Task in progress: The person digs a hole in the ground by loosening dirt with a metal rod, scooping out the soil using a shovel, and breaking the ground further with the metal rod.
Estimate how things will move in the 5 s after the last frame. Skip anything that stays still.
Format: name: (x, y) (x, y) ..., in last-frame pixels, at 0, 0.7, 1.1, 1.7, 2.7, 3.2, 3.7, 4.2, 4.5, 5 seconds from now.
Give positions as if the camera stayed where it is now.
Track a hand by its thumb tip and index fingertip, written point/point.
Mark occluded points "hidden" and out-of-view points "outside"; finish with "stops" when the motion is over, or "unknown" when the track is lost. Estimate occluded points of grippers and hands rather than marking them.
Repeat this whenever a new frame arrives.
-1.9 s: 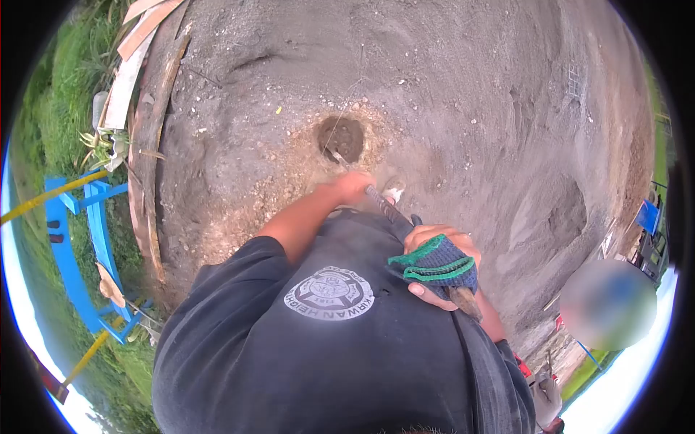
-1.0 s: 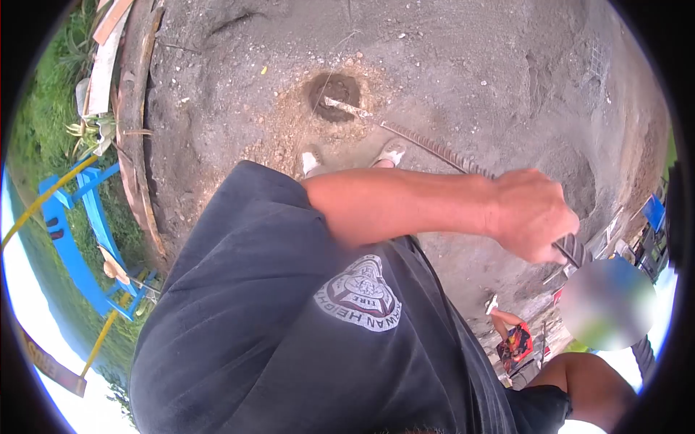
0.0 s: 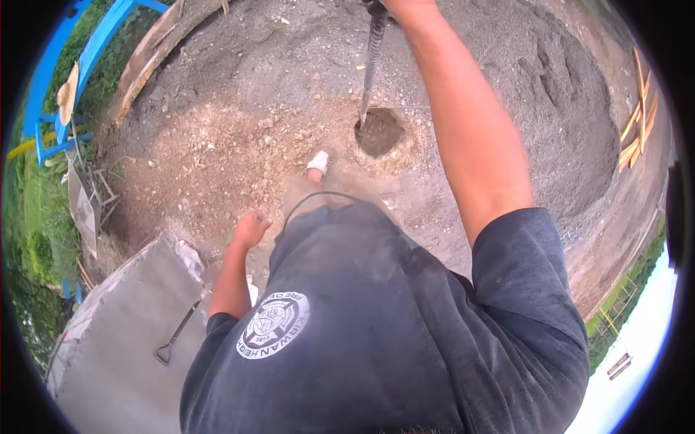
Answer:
ribbed metal rod: (370, 67) (484, 213) (494, 264) (497, 231) (487, 247) (507, 284) (504, 221) (494, 219) (495, 209) (507, 224)
dark work glove with green cuff trim: (375, 5) (508, 293) (532, 342) (545, 311) (503, 307) (549, 401) (555, 302) (532, 285) (540, 269) (565, 305)
left hand: (270, 222)/(263, 222) (413, 206)/(416, 189) (459, 257)/(457, 249) (480, 235)/(488, 217) (432, 212)/(435, 201) (477, 284)/(476, 273) (476, 216)/(485, 199) (354, 140)/(347, 133) (458, 191)/(454, 184) (471, 222)/(468, 214)
right hand: outside (494, 295)/(495, 284) (535, 357)/(528, 342) (537, 285)/(536, 275) (505, 310)/(507, 294) (550, 410)/(559, 391) (560, 290)/(561, 279) (540, 287)/(535, 279) (550, 274)/(548, 262) (570, 324)/(564, 307)

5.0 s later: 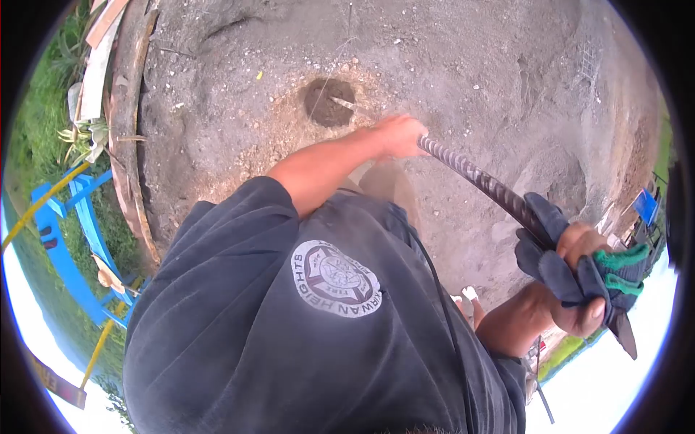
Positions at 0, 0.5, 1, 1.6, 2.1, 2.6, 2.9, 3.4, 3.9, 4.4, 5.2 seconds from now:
ribbed metal rod: (434, 149) (450, 147) (441, 127) (415, 103) (438, 170) (352, 103) (445, 100) (362, 134) (412, 221) (403, 179) (437, 199)
dark work glove with green cuff trim: (581, 266) (621, 319) (554, 176) (515, 161) (497, 144) (474, 124) (572, 126) (491, 164) (495, 162) (497, 161) (531, 281)
left hand: (423, 154)/(415, 145) (453, 150)/(445, 144) (221, 178)/(213, 175) (391, 126)/(384, 104) (529, 261)/(528, 240) (343, 128)/(336, 114) (247, 191)/(241, 190) (383, 131)/(374, 112) (505, 305)/(507, 284) (339, 198)/(327, 195) (428, 180)/(420, 171)
right hand: (592, 312)/(582, 268) (613, 300)/(622, 285) (573, 167)/(571, 164) (518, 171)/(493, 153) unknown

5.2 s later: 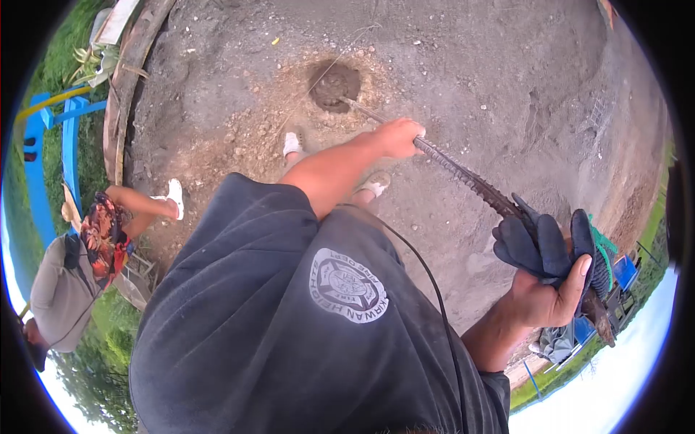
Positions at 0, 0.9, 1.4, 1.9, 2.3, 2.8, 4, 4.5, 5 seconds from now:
ribbed metal rod: (434, 152) (370, 136) (386, 229) (444, 215) (344, 144) (414, 248) (464, 274) (375, 328) (316, 354)
dark work glove with green cuff trim: (554, 247) (501, 199) (439, 340) hidden (492, 111) (491, 314) (563, 419) hidden hidden
left hand: (422, 152)/(415, 141) (347, 140)/(336, 115) (373, 206)/(373, 203) (442, 206)/(435, 191) (261, 183)/(255, 172) (280, 273)/(276, 267) (461, 238)/(439, 218) outside (265, 345)/(263, 345)
right hand: (594, 272)/(577, 223) (524, 213)/(504, 167) (422, 352)/(427, 326) unknown

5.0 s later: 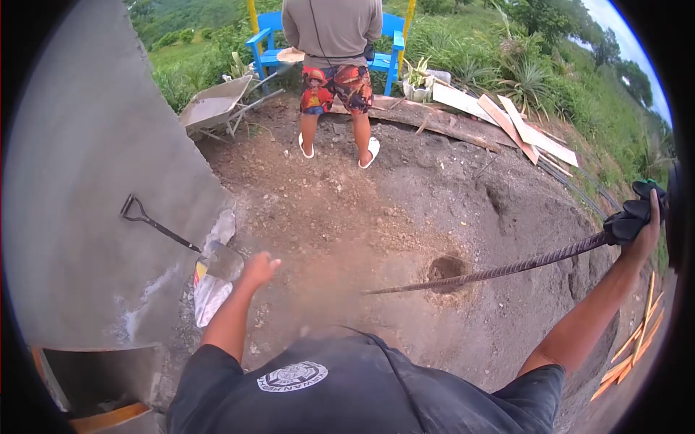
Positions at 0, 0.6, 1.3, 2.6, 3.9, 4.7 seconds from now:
ribbed metal rod: (500, 271) (488, 253) (418, 214) (158, 175) (158, 201) (226, 145)
dark work glove with green cuff trim: (633, 217) (560, 216) (378, 216) (144, 193) (142, 194) (137, 28)
left hand: (279, 263)/(267, 261) (271, 351)/(266, 347) (256, 387)/(248, 393) (257, 374)/(261, 380) (116, 204)/(109, 199) (172, 166)/(166, 144)
right hand: (652, 196)/(649, 187) (569, 198)/(568, 189) (365, 215)/(373, 208) (134, 196)/(136, 195) (140, 206)/(141, 201) (116, 15)/(115, 22)

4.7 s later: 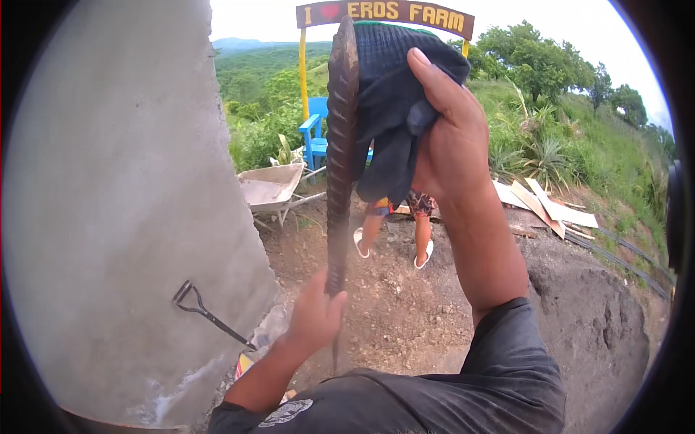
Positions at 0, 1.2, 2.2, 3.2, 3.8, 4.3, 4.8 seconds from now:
ribbed metal rod: (337, 255) (205, 249) (197, 268) stops
dark work glove with green cuff trim: (400, 98) (116, 137) (123, 158) stops
shovel with black D-handle: (228, 330) (228, 330) (232, 333) (250, 368) (326, 381) (417, 349) (457, 347)
left hand: (341, 295)/(329, 266) (183, 309)/(169, 295) (187, 303)/(175, 289) (270, 376)/(260, 370) (406, 379)/(397, 363) (495, 356)/(487, 340) (541, 348)/(537, 341)
right hand: (419, 57)/(387, 59) (127, 150)/(118, 136) (166, 247)/(147, 222) outside outside outside outside

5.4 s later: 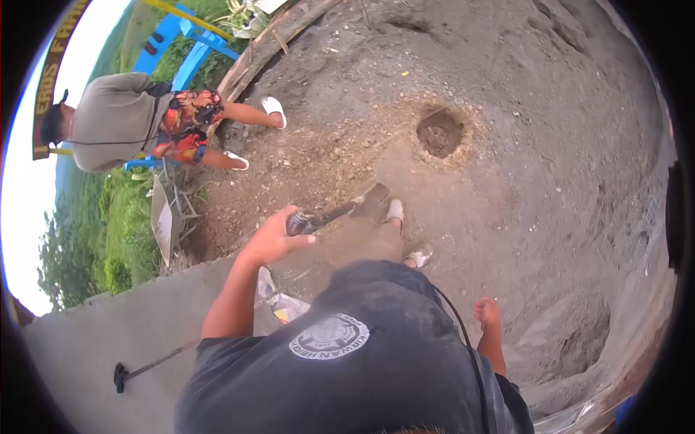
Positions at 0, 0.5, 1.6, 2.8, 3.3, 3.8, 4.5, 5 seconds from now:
shovel with black D-handle: (339, 212) (326, 164) (457, 74) (483, 88) (467, 104) (470, 98) (446, 121) (449, 113)
left hand: (313, 241)/(303, 223) (339, 167)/(349, 144) (427, 11)/(441, 13) (481, 70)/(483, 71) (463, 91)/(466, 93) (468, 93)/(464, 93) (436, 146)/(443, 145) (441, 126)/(439, 129)
right hand: (482, 300)/(480, 297) (480, 245)/(478, 242) (448, 104)/(436, 110) (469, 90)/(467, 89) (457, 103)/(452, 104) (473, 102)/(469, 102) (445, 152)/(443, 152) (450, 139)/(445, 141)

